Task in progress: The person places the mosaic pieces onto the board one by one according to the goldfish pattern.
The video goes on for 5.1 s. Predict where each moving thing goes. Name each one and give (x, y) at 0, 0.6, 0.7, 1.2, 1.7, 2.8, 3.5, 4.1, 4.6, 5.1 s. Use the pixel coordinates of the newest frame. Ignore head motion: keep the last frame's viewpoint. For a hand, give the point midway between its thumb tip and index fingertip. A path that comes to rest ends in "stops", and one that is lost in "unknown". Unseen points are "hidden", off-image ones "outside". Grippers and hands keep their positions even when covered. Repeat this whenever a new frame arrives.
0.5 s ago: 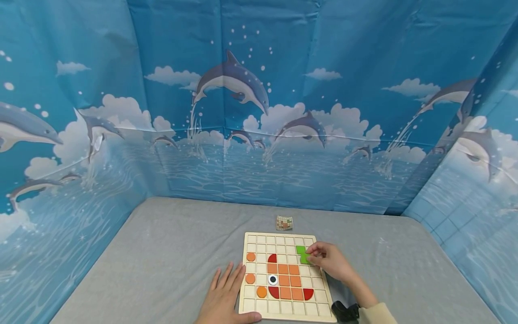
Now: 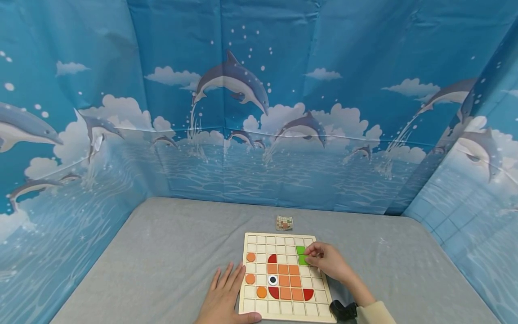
right hand: (312, 257) (311, 257) (311, 257) (310, 257) (321, 259) (347, 272) (349, 275) (349, 274) (348, 273) (341, 269)

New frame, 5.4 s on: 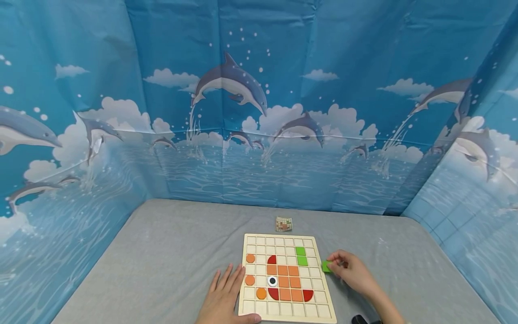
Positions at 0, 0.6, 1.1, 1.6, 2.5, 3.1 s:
green square mosaic tile: (327, 266) (320, 261) (315, 261) stops
right hand: (335, 263) (328, 257) (324, 257) stops

